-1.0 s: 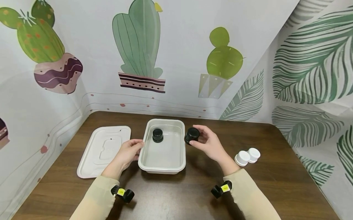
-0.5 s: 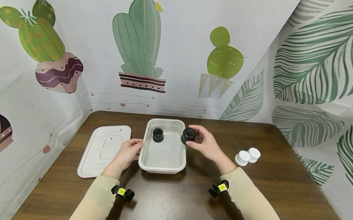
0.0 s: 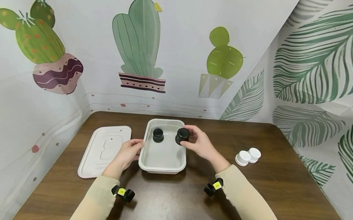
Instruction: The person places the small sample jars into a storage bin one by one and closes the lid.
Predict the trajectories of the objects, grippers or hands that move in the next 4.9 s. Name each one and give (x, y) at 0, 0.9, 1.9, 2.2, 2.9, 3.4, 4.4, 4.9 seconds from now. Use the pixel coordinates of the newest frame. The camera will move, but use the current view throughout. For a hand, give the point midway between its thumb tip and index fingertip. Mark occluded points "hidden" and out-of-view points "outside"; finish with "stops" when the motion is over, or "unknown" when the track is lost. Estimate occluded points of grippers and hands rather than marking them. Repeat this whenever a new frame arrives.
small black jar: (183, 136) (173, 135) (166, 133) (166, 132) (163, 133) (161, 135) (158, 139) (158, 141)
right hand: (183, 135) (174, 134) (166, 132) (165, 132) (163, 133) (161, 135) (158, 138) (157, 141)

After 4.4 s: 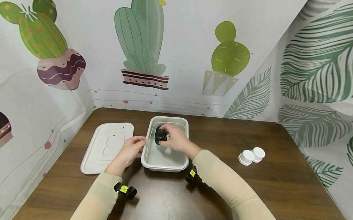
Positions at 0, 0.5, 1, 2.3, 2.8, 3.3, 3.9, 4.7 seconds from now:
small black jar: (161, 137) (160, 139) (160, 142) hidden (158, 145) stops

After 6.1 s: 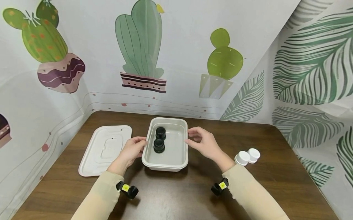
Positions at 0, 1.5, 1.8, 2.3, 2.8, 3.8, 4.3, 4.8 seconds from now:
right hand: (188, 136) (218, 140) (223, 140) (234, 141) (243, 146) (242, 152) (239, 155) (237, 159)

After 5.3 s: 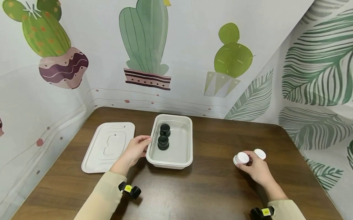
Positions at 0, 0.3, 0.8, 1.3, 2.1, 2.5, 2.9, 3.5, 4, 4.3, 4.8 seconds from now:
small white jar: (241, 159) (241, 158) (240, 154) (238, 149) (233, 145) (230, 144) (226, 142) (222, 141) (219, 138) (217, 137) (213, 136)
white plastic storage bin: (170, 141) (170, 141) (170, 141) (172, 141) (175, 141) (175, 141) (177, 141) (180, 141) (182, 141) stops
left hand: (151, 139) (152, 139) (152, 140) (153, 140) (156, 140) (157, 140) (159, 140) (161, 140) (163, 140) stops
right hand: (241, 160) (241, 158) (241, 153) (240, 149) (235, 145) (231, 143) (228, 142) (223, 141) (220, 139) (218, 137) (214, 135)

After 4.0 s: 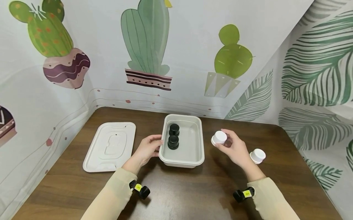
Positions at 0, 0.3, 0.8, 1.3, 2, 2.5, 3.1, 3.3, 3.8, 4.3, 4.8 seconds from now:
small white jar: (219, 138) (217, 137) (213, 135) (209, 132) (203, 129) (198, 129) (194, 128) (193, 128) stops
right hand: (220, 138) (218, 137) (214, 135) (210, 132) (204, 128) (199, 129) (195, 128) (194, 128) stops

